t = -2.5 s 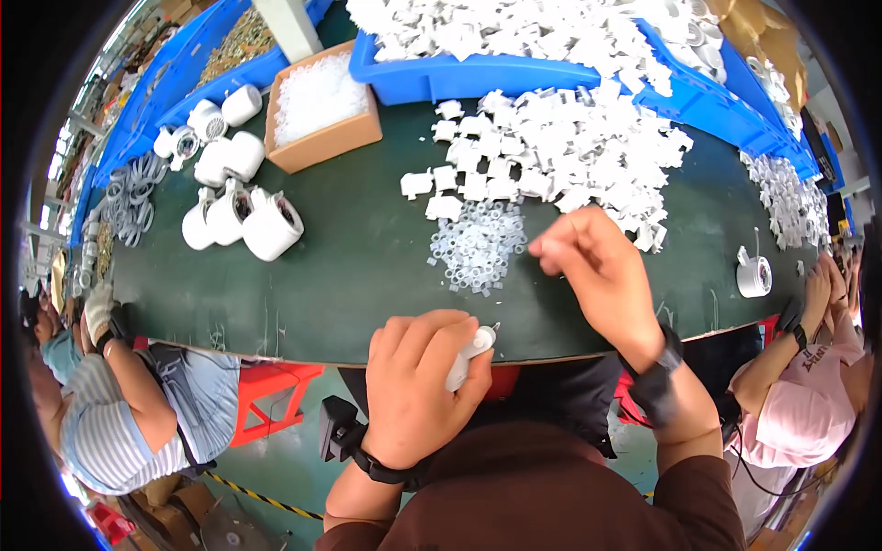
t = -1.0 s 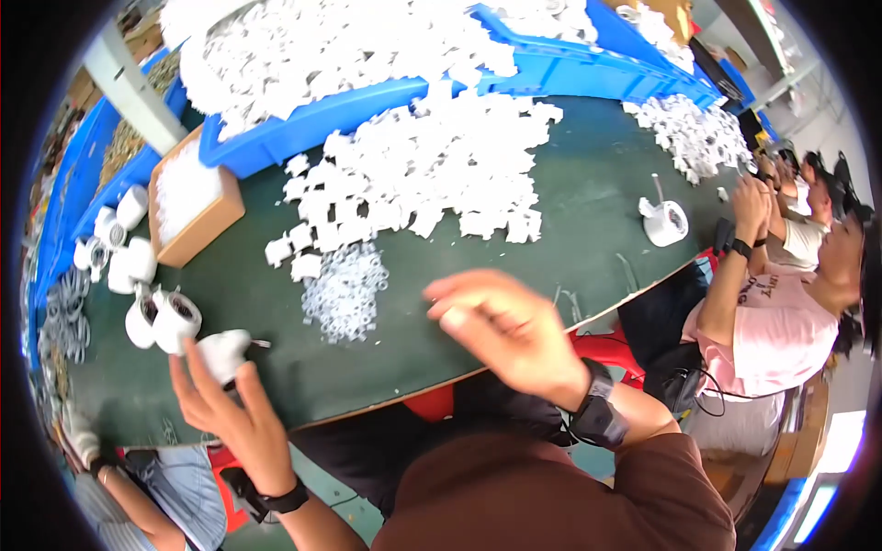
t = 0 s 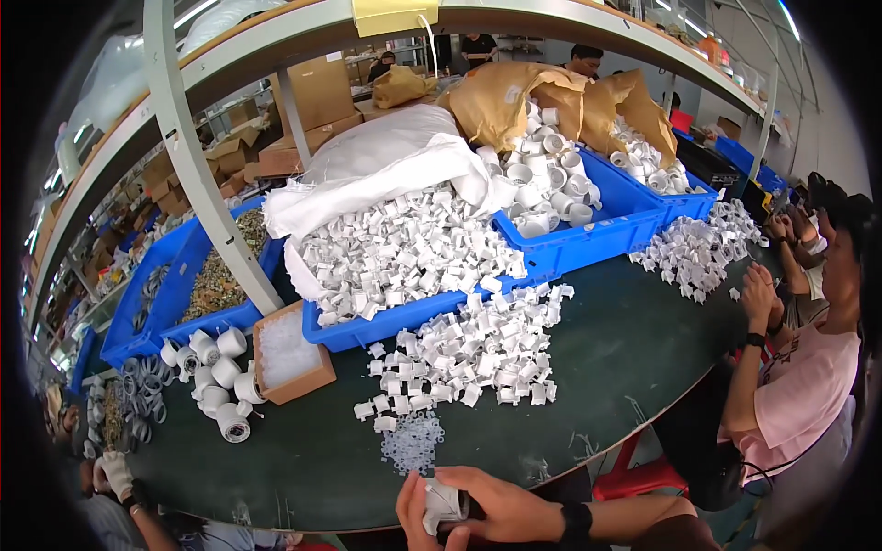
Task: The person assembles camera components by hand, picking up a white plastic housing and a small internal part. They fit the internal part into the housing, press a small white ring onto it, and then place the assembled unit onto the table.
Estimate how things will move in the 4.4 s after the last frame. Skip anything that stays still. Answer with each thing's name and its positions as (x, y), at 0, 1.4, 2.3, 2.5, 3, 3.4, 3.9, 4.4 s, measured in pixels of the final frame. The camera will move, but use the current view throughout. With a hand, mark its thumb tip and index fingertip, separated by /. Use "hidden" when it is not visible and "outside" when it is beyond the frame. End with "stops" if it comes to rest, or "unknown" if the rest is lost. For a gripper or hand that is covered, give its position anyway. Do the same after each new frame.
white camera housing: (444, 504) (431, 517) (426, 513) (431, 518) (457, 535) (437, 527) (431, 520) (436, 518)
small white plastic bracket piece: hidden hidden (559, 388) (554, 407) (455, 492) (458, 489) (429, 505) (429, 505)
left hand: (457, 523)/(422, 482) (426, 505)/(422, 491) (417, 500)/(418, 494) (427, 505)/(430, 497) (428, 511)/(445, 507) (413, 509)/(423, 504) (414, 510)/(414, 484) (422, 511)/(418, 488)
right hand: (456, 521)/(443, 473) (440, 501)/(436, 496) (560, 401)/(558, 380) (548, 416)/(549, 403) (471, 496)/(444, 473) (461, 504)/(441, 481) (439, 520)/(422, 494) (434, 519)/(423, 494)

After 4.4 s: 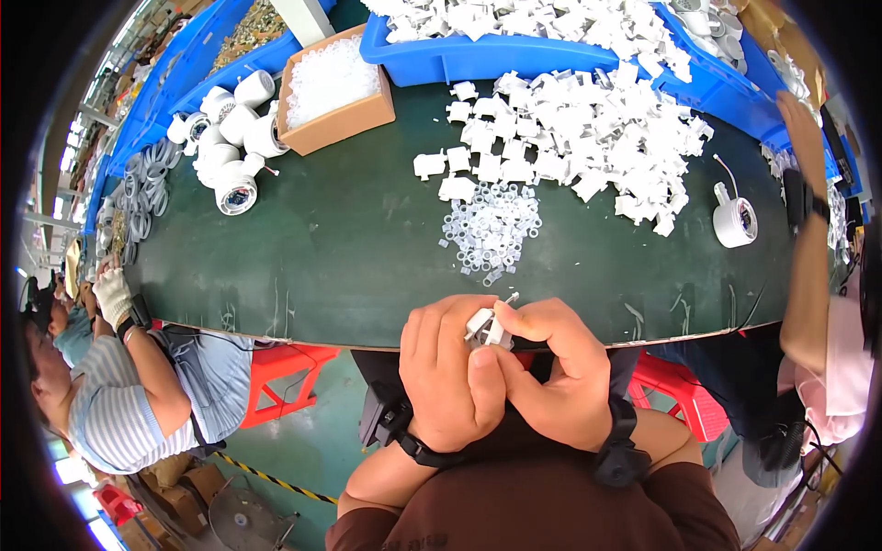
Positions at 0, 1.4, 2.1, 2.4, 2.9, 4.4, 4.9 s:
white camera housing: (482, 344) (466, 357) (469, 338) (474, 344) (466, 343) (249, 193) (249, 193)
white camera housing: (735, 220) (735, 220) (735, 220) (735, 220) (735, 220) (718, 245) (497, 340)
small white plastic bracket piece: (496, 332) (467, 327) (486, 317) (494, 325) hidden hidden hidden
small translucent white ring: hidden hidden (525, 240) (516, 322) (483, 326) hidden hidden
left hand: (489, 344)/(485, 301) (479, 340)/(474, 311) (478, 329)/(481, 300) (486, 336)/(491, 308) (482, 339)/(474, 312) (436, 334)/(435, 305) (507, 351)/(482, 299)
right hand: (493, 354)/(495, 313) (498, 340)/(493, 326) (542, 236)/(544, 232) (529, 315)/(520, 296) (496, 329)/(486, 318) (674, 261)/(730, 230) (505, 372)/(508, 312)

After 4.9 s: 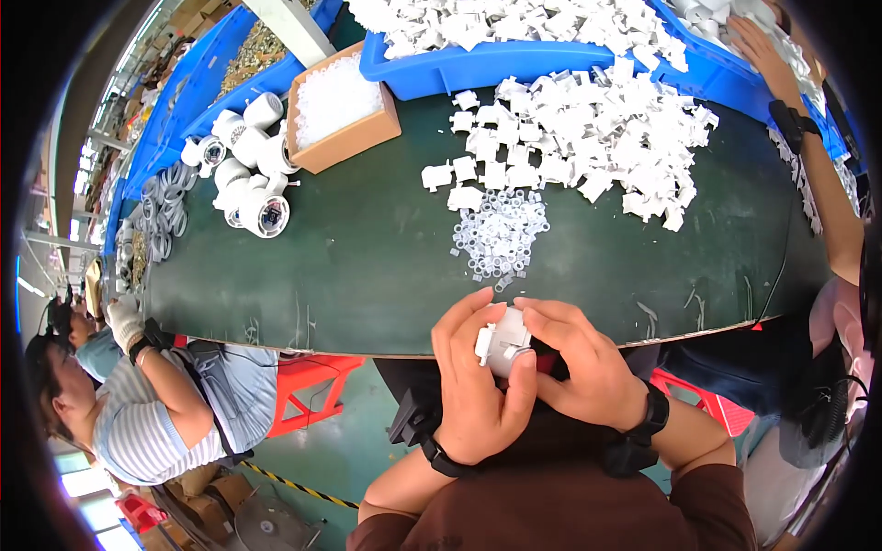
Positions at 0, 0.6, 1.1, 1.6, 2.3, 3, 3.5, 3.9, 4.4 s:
white camera housing: (507, 343) (490, 358) (498, 355) (504, 354) (520, 371) (473, 342) (480, 339) (472, 362) (467, 350)
small white plastic bracket piece: hidden hidden hidden (673, 212) (541, 318) (500, 334) (486, 326) (481, 345) (488, 328)
left hand: (522, 353)/(495, 303) (499, 340)/(499, 316) (508, 340)/(507, 324) (502, 338)/(502, 326) (529, 349)/(534, 338) (481, 335)/(483, 294) (494, 348)/(485, 300) (492, 353)/(481, 317) (483, 342)/(483, 308)
right hand: (522, 374)/(521, 315) (523, 339)/(517, 327) (522, 339)/(520, 328) (674, 219)/(686, 204) (557, 328)/(537, 298) (512, 357)/(493, 310) (497, 350)/(491, 309) (505, 342)/(494, 326) (539, 280)/(537, 272)

